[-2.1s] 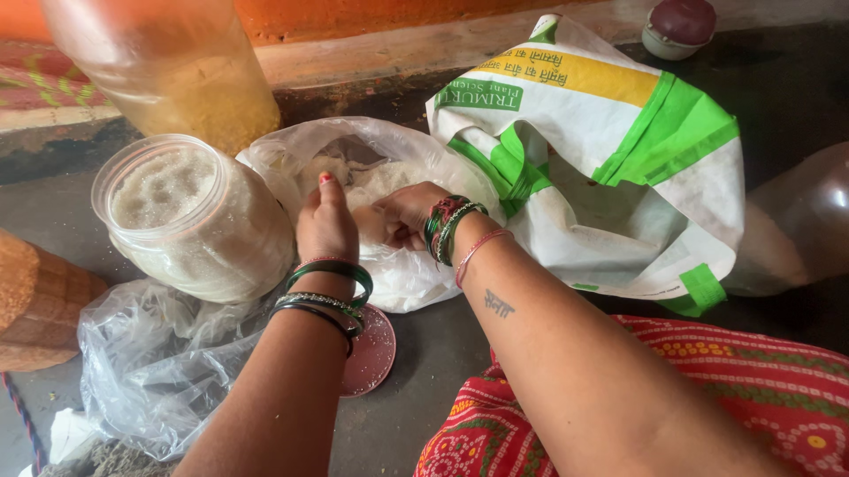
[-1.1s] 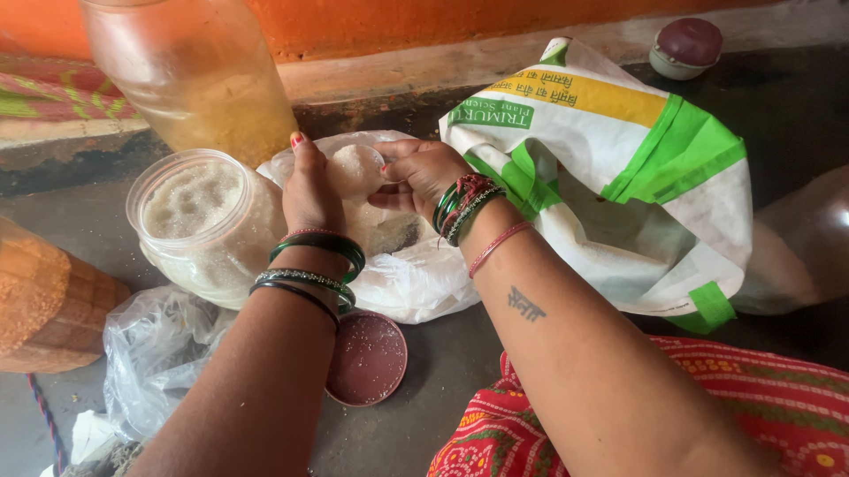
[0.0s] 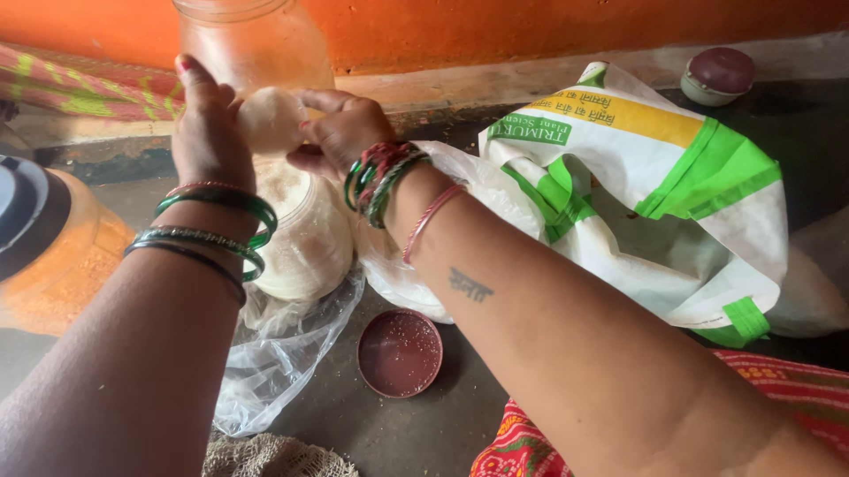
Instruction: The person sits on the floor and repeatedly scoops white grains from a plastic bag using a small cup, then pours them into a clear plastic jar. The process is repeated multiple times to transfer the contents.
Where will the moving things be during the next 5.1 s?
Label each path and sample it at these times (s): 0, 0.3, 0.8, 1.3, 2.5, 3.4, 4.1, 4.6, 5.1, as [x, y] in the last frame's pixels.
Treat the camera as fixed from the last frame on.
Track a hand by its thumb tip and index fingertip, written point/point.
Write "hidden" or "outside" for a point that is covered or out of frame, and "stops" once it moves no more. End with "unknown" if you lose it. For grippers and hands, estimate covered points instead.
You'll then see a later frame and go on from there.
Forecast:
small translucent scoop cup: [269, 121] [252, 139] [260, 164] hidden [436, 192] [439, 235] [430, 212] [444, 196] [449, 193]
thin plastic bag of white grains: [448, 225] [448, 225] [448, 225] [448, 225] [448, 225] [433, 227] [438, 224] [431, 228] [431, 225]
left hand: [175, 62]/[235, 87] [162, 91]/[208, 102] [195, 108]/[217, 106] [233, 119]/[239, 124] [284, 127]/[253, 105] [420, 282]/[419, 281] [428, 252]/[412, 231] [417, 235]/[399, 224] [453, 248]/[427, 232]
right hand: [304, 127]/[299, 98] [280, 141]/[260, 105] [291, 161]/[265, 147] [307, 172]/[282, 149] [451, 200]/[449, 188] [450, 230]/[449, 228] [450, 202]/[446, 193] [468, 180]/[469, 168] [475, 188]/[472, 177]

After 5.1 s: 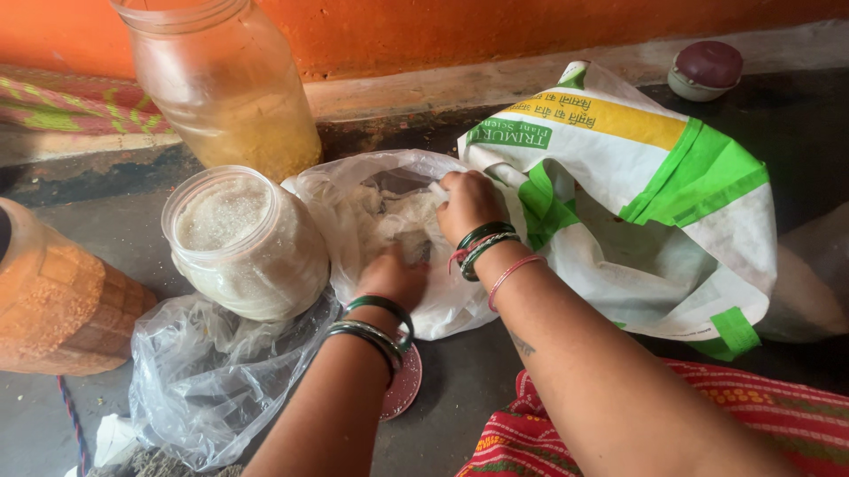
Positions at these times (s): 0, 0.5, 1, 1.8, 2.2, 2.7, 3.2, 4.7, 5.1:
small translucent scoop cup: [421, 208] [431, 205] hidden hidden hidden [401, 252] [397, 218] [222, 184] [226, 186]
thin plastic bag of white grains: [402, 242] [395, 244] [391, 247] [392, 248] [391, 245] [394, 251] [386, 254] stops
left hand: [426, 266]/[400, 248] [480, 305]/[482, 270] [433, 268]/[435, 255] [403, 270]/[394, 262] [411, 258]/[384, 233] [379, 245]/[366, 231] [372, 203]/[377, 205] [121, 142]/[189, 162] [136, 140]/[188, 153]
right hand: [447, 203]/[443, 191] [444, 199]/[444, 192] [455, 200]/[448, 197] [423, 253]/[433, 249] [411, 254]/[416, 260] [416, 240]/[415, 249] [418, 213]/[403, 207] [255, 192]/[235, 171] [252, 189]/[232, 171]

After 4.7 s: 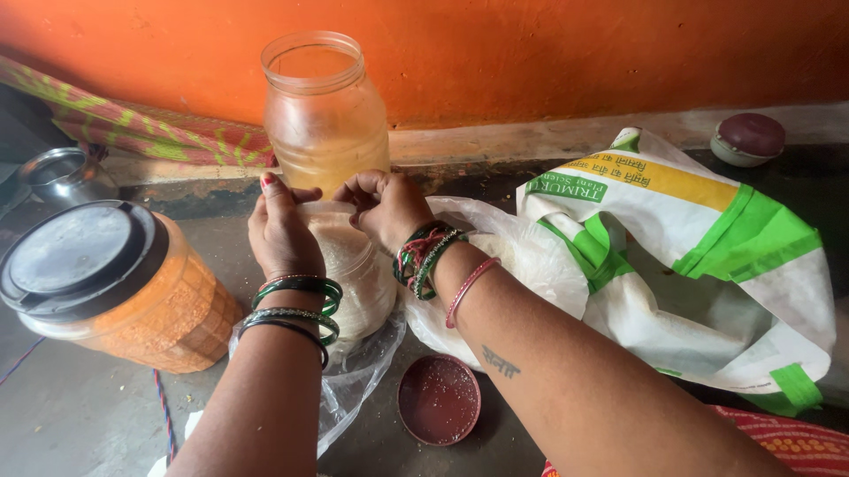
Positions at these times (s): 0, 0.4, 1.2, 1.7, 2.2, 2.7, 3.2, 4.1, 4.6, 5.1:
small translucent scoop cup: [328, 215] [332, 217] hidden hidden hidden [335, 187] [476, 237] [466, 269] [459, 289] [459, 289]
left hand: [264, 177]/[307, 195] [284, 177]/[310, 188] [305, 179]/[299, 177] [319, 183]/[297, 177] [321, 181]/[297, 174] [308, 182]/[288, 175] [312, 183]/[299, 177] [283, 208]/[271, 197] [289, 227]/[297, 209] [288, 242]/[294, 221]
right hand: [353, 223]/[340, 204] [352, 220]/[339, 204] [343, 217]/[343, 202] [335, 206]/[340, 200] [335, 208]/[342, 204] [358, 204]/[362, 189] [489, 239]/[492, 231] [391, 203]/[394, 188] [365, 215]/[357, 200] [365, 223]/[353, 200]

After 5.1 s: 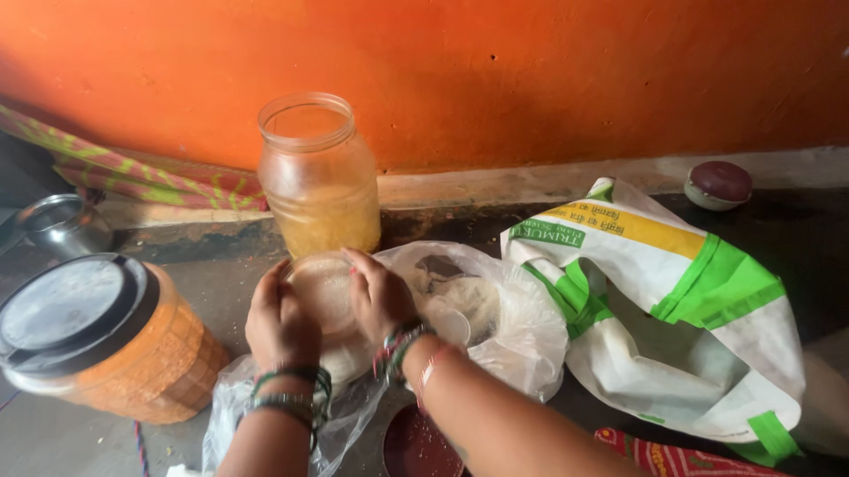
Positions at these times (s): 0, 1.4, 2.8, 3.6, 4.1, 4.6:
small translucent scoop cup: [448, 329] [448, 329] [448, 329] [452, 322] [454, 319] [461, 309]
clear plastic jar of white grains: [332, 317] [319, 333] [319, 323] [305, 320] stops
left hand: [280, 288]/[285, 265] [261, 274]/[280, 264] [263, 275]/[282, 269] [401, 299]/[383, 259] [458, 348]/[435, 313] [443, 335]/[425, 318]
right hand: [355, 268]/[343, 246] [300, 342]/[277, 312] [337, 365]/[303, 300] [444, 297]/[440, 266] [470, 327]/[466, 304] [485, 303]/[476, 292]

